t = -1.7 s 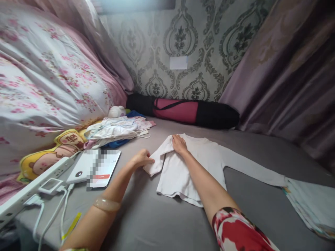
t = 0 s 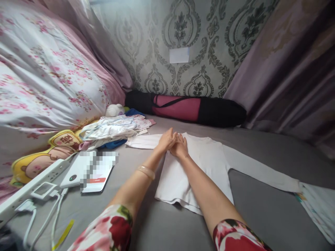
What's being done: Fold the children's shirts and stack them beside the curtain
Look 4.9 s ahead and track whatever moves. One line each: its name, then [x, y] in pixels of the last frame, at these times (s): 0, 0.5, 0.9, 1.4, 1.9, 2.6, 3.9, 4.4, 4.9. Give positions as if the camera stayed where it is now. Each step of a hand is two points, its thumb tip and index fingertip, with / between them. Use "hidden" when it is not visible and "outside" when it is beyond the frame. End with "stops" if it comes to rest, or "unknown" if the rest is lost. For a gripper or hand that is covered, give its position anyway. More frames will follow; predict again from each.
left hand: [175, 133]/[174, 131] [161, 140]/[157, 133] [145, 140]/[144, 134] [142, 139]/[141, 136] [155, 163]/[150, 167] [163, 184]/[157, 186] [157, 178]/[155, 178] [160, 149]/[163, 150] [158, 145]/[161, 145]
right hand: [170, 144]/[173, 134] [171, 140]/[173, 135] [171, 140]/[173, 135] [176, 138]/[176, 133] [238, 186]/[236, 192] [233, 213]/[238, 220] [241, 216]/[244, 225] [155, 198]/[156, 192] [152, 196]/[151, 195]

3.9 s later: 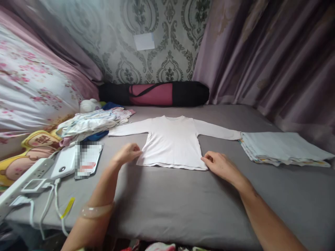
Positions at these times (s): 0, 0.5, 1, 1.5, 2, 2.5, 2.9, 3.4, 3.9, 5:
left hand: [142, 151]/[140, 153] [142, 131]/[145, 132] [140, 129]/[143, 129] [140, 129]/[143, 128] [140, 129]/[143, 128] [139, 130]/[140, 128] [162, 156]/[164, 145] [152, 159]/[155, 145] [147, 160]/[150, 147] [205, 166]/[206, 168]
right hand: [202, 159]/[204, 163] [142, 165]/[142, 161] [139, 164]/[139, 164] [143, 153]/[143, 157] [150, 137]/[155, 129] [134, 161]/[135, 151] [175, 137]/[177, 129] [161, 161]/[159, 149] [169, 179]/[162, 181] [202, 132]/[197, 131]

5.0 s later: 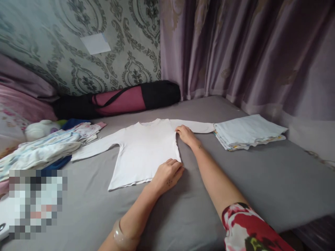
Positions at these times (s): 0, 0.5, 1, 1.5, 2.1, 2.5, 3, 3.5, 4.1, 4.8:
left hand: [183, 169]/[185, 171] [181, 167]/[185, 166] [184, 172]/[176, 156] [167, 157]/[169, 160] [143, 157]/[140, 153] [150, 157]/[146, 149] [173, 168]/[175, 158] [174, 169]/[176, 159] [174, 169]/[178, 161] [169, 138]/[170, 138]
right hand: [178, 131]/[174, 132] [184, 132]/[179, 133] [160, 140]/[162, 132] [160, 148]/[161, 138] [169, 179]/[164, 165] [183, 206]/[172, 187] [209, 124]/[207, 125] [206, 127]/[207, 125] [207, 125]/[204, 121] [201, 116]/[198, 117]

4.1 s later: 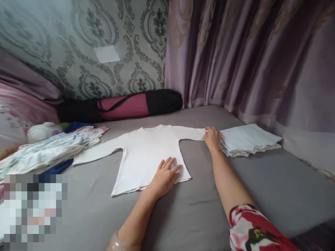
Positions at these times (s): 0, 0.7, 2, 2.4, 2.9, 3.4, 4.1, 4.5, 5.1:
left hand: [178, 174]/[182, 167] [174, 144]/[174, 144] [166, 111]/[165, 110] [148, 127]/[146, 126] [144, 132]/[144, 131] [142, 132]/[143, 132] [141, 134]/[142, 133] [142, 134]/[140, 135] [140, 138]/[140, 139]
right hand: [208, 133]/[205, 129] [203, 124]/[200, 125] [169, 146]/[172, 141] [170, 149]/[171, 146] [175, 142]/[175, 148] [175, 125]/[172, 125] [174, 126]/[172, 126] [175, 126]/[173, 126] [158, 137]/[165, 130]

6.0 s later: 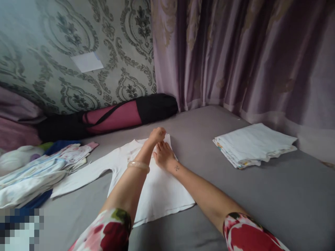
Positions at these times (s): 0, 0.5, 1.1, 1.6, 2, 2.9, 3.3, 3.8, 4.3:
right hand: [154, 152]/[158, 142] [153, 155]/[155, 145] [152, 155]/[156, 145] [152, 155]/[156, 145] [153, 155]/[154, 145] [153, 153]/[154, 148] [157, 141]/[162, 134] [156, 142]/[163, 134] [151, 145]/[154, 136]

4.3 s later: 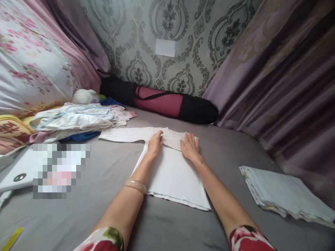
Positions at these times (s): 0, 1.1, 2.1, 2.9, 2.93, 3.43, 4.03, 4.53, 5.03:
left hand: [161, 137]/[163, 133] [155, 130]/[156, 131] [150, 131]/[150, 131] [116, 135]/[104, 135] [116, 136]/[104, 135] unknown
right hand: [182, 140]/[186, 134] [154, 144]/[160, 134] [155, 141]/[159, 134] [168, 139]/[163, 139] [167, 140]/[163, 139] [163, 140]/[161, 134] [159, 136]/[157, 134] [143, 142]/[150, 129] [169, 134]/[164, 134]

